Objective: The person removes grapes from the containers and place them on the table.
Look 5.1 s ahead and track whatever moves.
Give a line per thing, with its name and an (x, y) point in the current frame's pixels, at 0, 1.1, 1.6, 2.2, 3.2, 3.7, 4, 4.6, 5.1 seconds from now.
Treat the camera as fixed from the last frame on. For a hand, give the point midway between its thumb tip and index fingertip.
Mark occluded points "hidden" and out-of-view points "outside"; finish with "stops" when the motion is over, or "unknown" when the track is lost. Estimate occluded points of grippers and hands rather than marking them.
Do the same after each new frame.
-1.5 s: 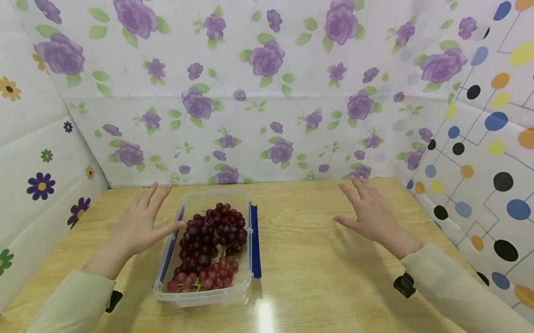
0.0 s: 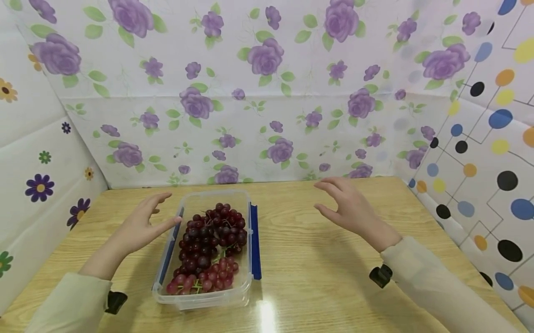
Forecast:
left hand: (175, 203) (179, 210) (183, 212) (180, 216) (178, 221) stops
right hand: (311, 195) (283, 205) (264, 219) (244, 232) (225, 249) (219, 256) (218, 261) (215, 270) (212, 276)

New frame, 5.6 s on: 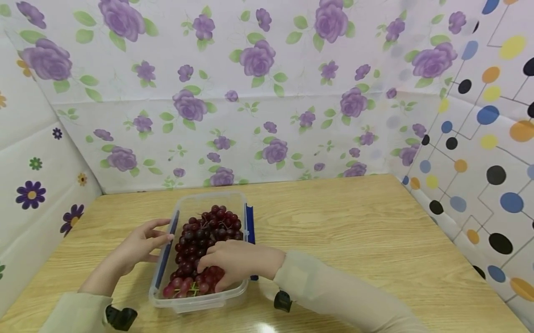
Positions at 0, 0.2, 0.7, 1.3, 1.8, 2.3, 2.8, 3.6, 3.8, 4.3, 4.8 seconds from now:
right hand: (206, 280) (207, 280) (208, 281) (209, 282) (212, 280) (211, 279) (213, 277) (211, 274) stops

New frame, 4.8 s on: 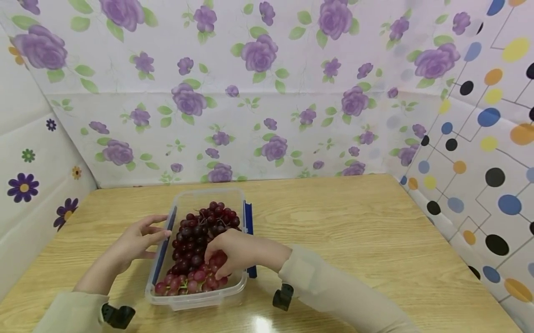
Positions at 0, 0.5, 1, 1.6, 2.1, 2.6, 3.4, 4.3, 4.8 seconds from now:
light red grape bunch: (195, 278) (196, 277) (196, 275) (197, 273) (200, 269) (205, 259) (213, 243) (231, 222) (239, 218)
right hand: (210, 268) (212, 266) (211, 263) (213, 261) (215, 257) (219, 250) (228, 236) (246, 218) (253, 213)

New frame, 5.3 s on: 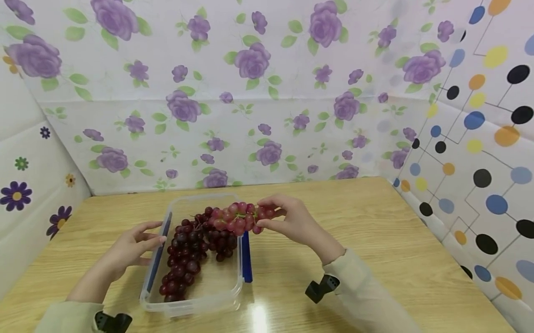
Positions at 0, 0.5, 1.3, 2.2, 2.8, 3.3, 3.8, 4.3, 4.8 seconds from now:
light red grape bunch: (244, 217) (251, 215) (262, 212) (275, 210) (280, 211) (284, 211) (286, 213) (285, 215) (283, 219)
right hand: (255, 213) (261, 211) (274, 209) (286, 206) (290, 206) (293, 207) (293, 208) (291, 210) (288, 212)

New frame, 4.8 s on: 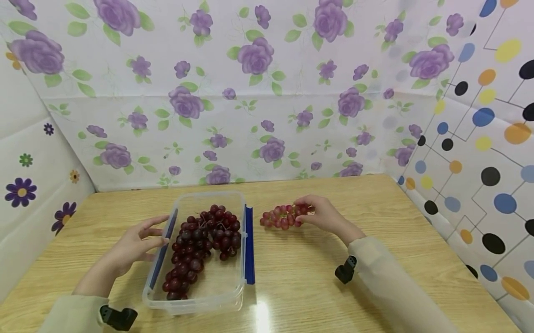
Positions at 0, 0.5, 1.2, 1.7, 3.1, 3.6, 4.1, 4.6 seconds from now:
right hand: (291, 210) (294, 210) (298, 213) (299, 213) (296, 210) (291, 212) (285, 213) (281, 213)

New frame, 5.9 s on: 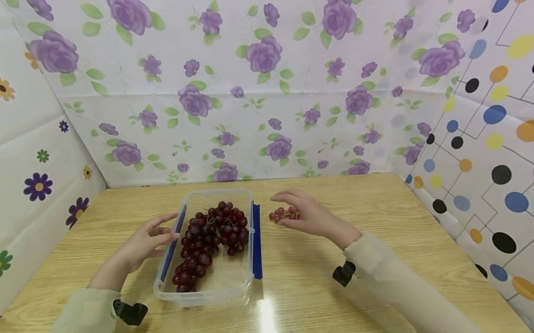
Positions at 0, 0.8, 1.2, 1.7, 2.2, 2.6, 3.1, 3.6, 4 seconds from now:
right hand: (272, 209) (259, 211) (253, 214) (244, 220) (233, 225) (223, 232) (212, 243) (199, 254) (192, 261)

